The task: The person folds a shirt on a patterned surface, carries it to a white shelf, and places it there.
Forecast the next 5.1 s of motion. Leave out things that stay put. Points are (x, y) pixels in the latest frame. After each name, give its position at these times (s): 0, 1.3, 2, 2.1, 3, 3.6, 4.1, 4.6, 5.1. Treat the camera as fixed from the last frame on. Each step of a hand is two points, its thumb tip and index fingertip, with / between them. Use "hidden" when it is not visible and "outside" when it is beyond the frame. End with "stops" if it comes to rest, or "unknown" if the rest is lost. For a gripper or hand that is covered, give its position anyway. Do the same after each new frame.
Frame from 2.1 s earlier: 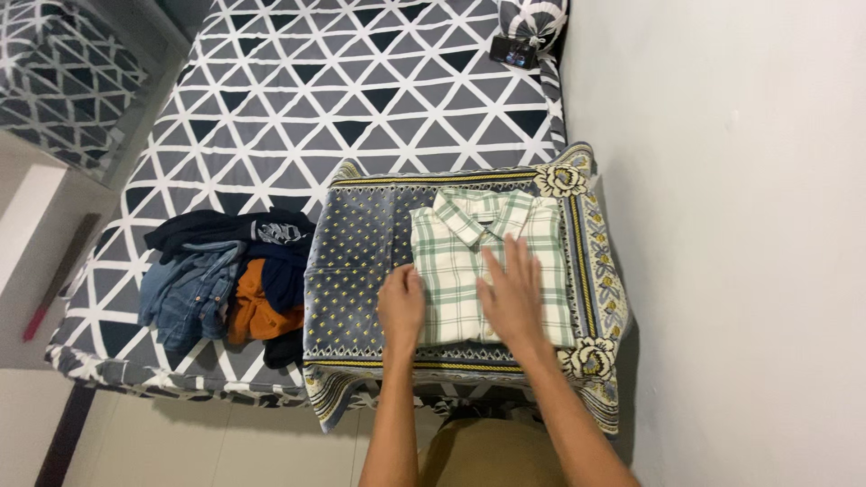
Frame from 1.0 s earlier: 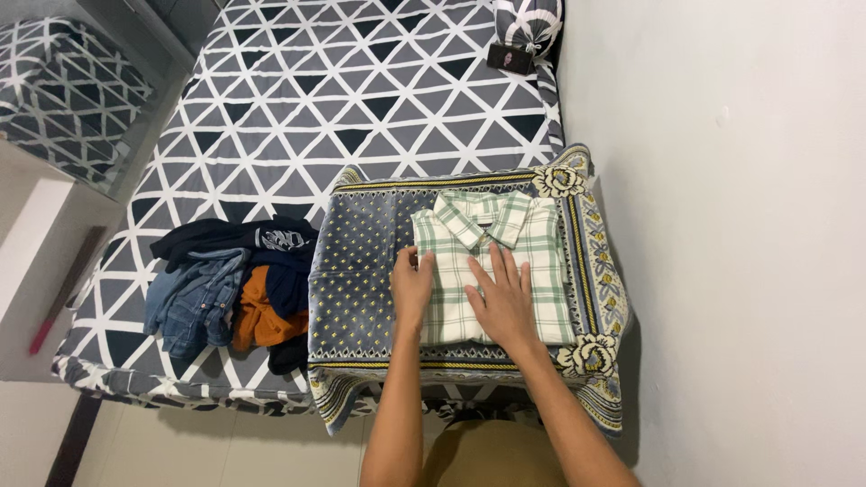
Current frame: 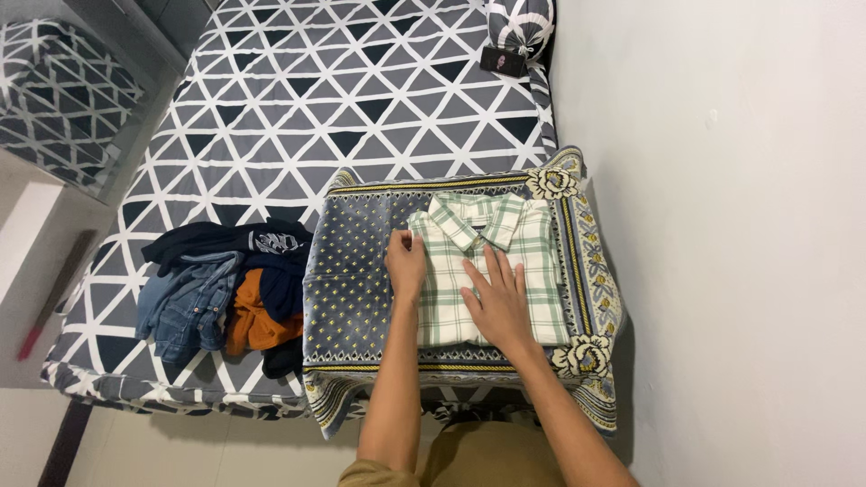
left hand: (417, 237)/(412, 236) (420, 352)/(413, 317) (417, 349)/(409, 318) (417, 348)/(410, 321) (477, 308)/(455, 272) (438, 278)/(409, 252) (428, 263)/(409, 249) (422, 256)/(411, 251) (416, 249)/(410, 249)
right hand: (462, 290)/(466, 262) (547, 323)/(568, 284) (560, 344)/(568, 299) (561, 343)/(566, 302) (493, 297)/(506, 265) (531, 269)/(549, 237) (532, 257)/(547, 245) (538, 248)/(548, 242) (544, 245)/(557, 232)

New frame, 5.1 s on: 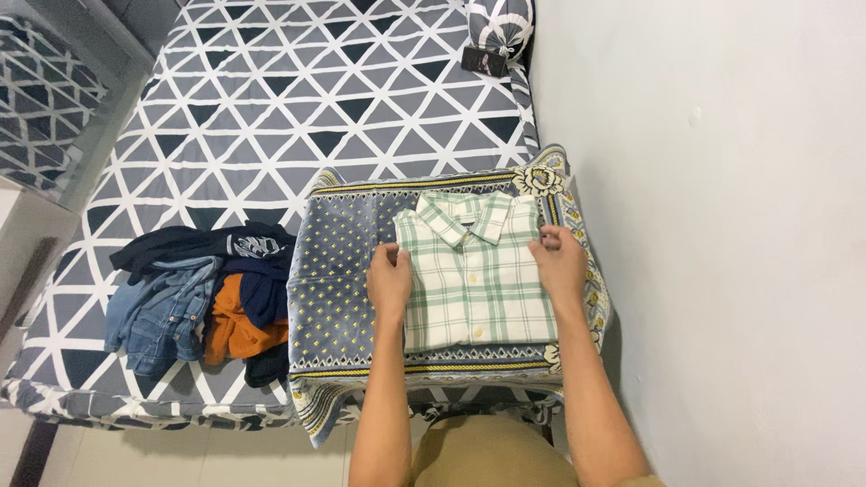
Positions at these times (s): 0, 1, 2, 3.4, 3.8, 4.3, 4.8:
left hand: (404, 251)/(398, 252) (401, 226)/(395, 229) (425, 208)/(420, 201) (426, 244)/(407, 217) (342, 252)/(365, 239) (360, 250)/(384, 249) (415, 267)/(403, 243)
right hand: (532, 244)/(544, 231) (532, 218)/(543, 202) (513, 196)/(512, 178) (516, 225)/(516, 204) (594, 221)/(562, 223) (579, 220)/(540, 239) (531, 258)/(536, 236)

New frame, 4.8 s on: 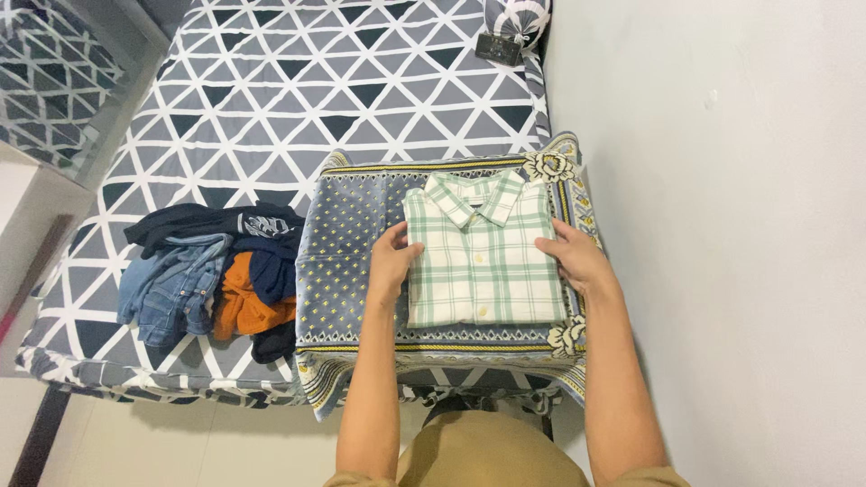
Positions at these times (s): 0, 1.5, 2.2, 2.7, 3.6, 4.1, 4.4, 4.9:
green and white plaid shirt: (482, 250) (232, 359) (95, 466) outside outside outside outside outside
left hand: (421, 248)/(410, 224) (150, 405)/(119, 379) outside outside outside outside outside outside
right hand: (536, 241)/(542, 221) (281, 320)/(277, 277) (128, 407)/(118, 365) (73, 448)/(69, 410) outside outside outside outside

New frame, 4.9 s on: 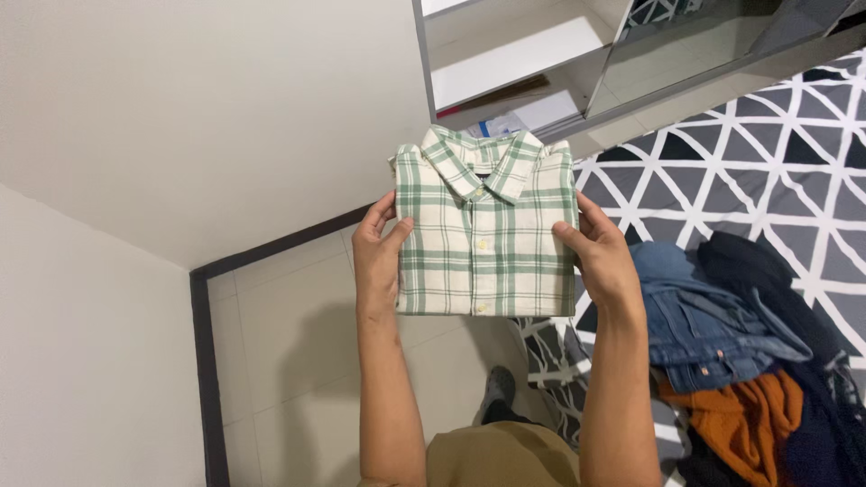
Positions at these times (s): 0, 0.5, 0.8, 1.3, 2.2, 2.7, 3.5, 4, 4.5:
green and white plaid shirt: (484, 227) (458, 185) (451, 174) (441, 147) (417, 80) (440, 47) outside outside outside
left hand: (411, 221)/(399, 194) (395, 177)/(387, 156) (389, 167)/(382, 148) (382, 137)/(377, 118) (365, 69)/(362, 55) (393, 40)/(389, 29) outside outside outside
right hand: (557, 225)/(565, 192) (519, 179)/(527, 156) (509, 166)/(518, 145) (499, 139)/(513, 129) (473, 69)/(477, 66) (490, 37)/(493, 34) outside outside outside

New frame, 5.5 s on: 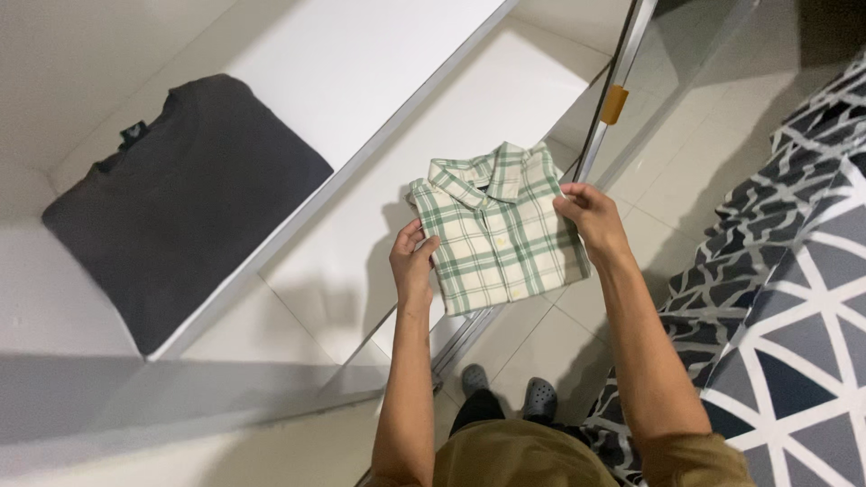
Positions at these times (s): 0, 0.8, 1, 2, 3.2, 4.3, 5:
green and white plaid shirt: (498, 230) (455, 197) (458, 204) (463, 198) (464, 186) (455, 175) (435, 201)
left hand: (437, 240)/(424, 221) (420, 228)/(406, 220) (421, 231)/(407, 224) (447, 220)/(444, 195) (437, 199)/(431, 179) (461, 237)/(476, 201) (456, 220)/(462, 202)
right hand: (556, 202)/(555, 194) (492, 153)/(491, 148) (487, 156)/(486, 150) (455, 217)/(458, 185) (440, 189)/(441, 169) (484, 197)/(498, 184) (482, 212)/(490, 186)

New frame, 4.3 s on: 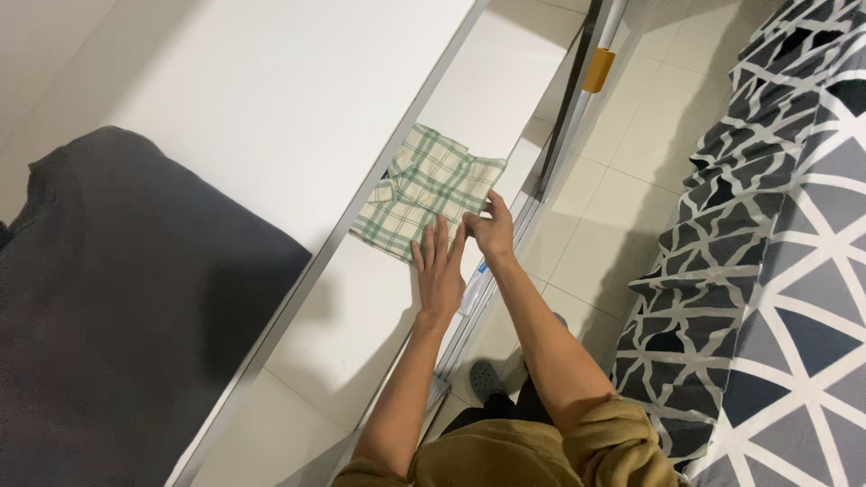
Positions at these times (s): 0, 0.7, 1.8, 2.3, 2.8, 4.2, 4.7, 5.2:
green and white plaid shirt: (426, 196) (411, 241) (419, 274) (418, 279) (413, 283) (425, 275) (423, 279) (417, 281)
left hand: (451, 270)/(459, 227) (441, 256)/(443, 231) (437, 229)/(441, 222) (431, 232)/(433, 223) (418, 224)/(420, 219) (420, 219)/(425, 216) stops
right hand: (467, 214)/(480, 192) (470, 242)/(474, 211) (445, 233)/(447, 228) (440, 237)/(443, 231) (445, 232)/(445, 231) (463, 250)/(460, 232) (469, 241)/(465, 230) (470, 244)/(469, 225)

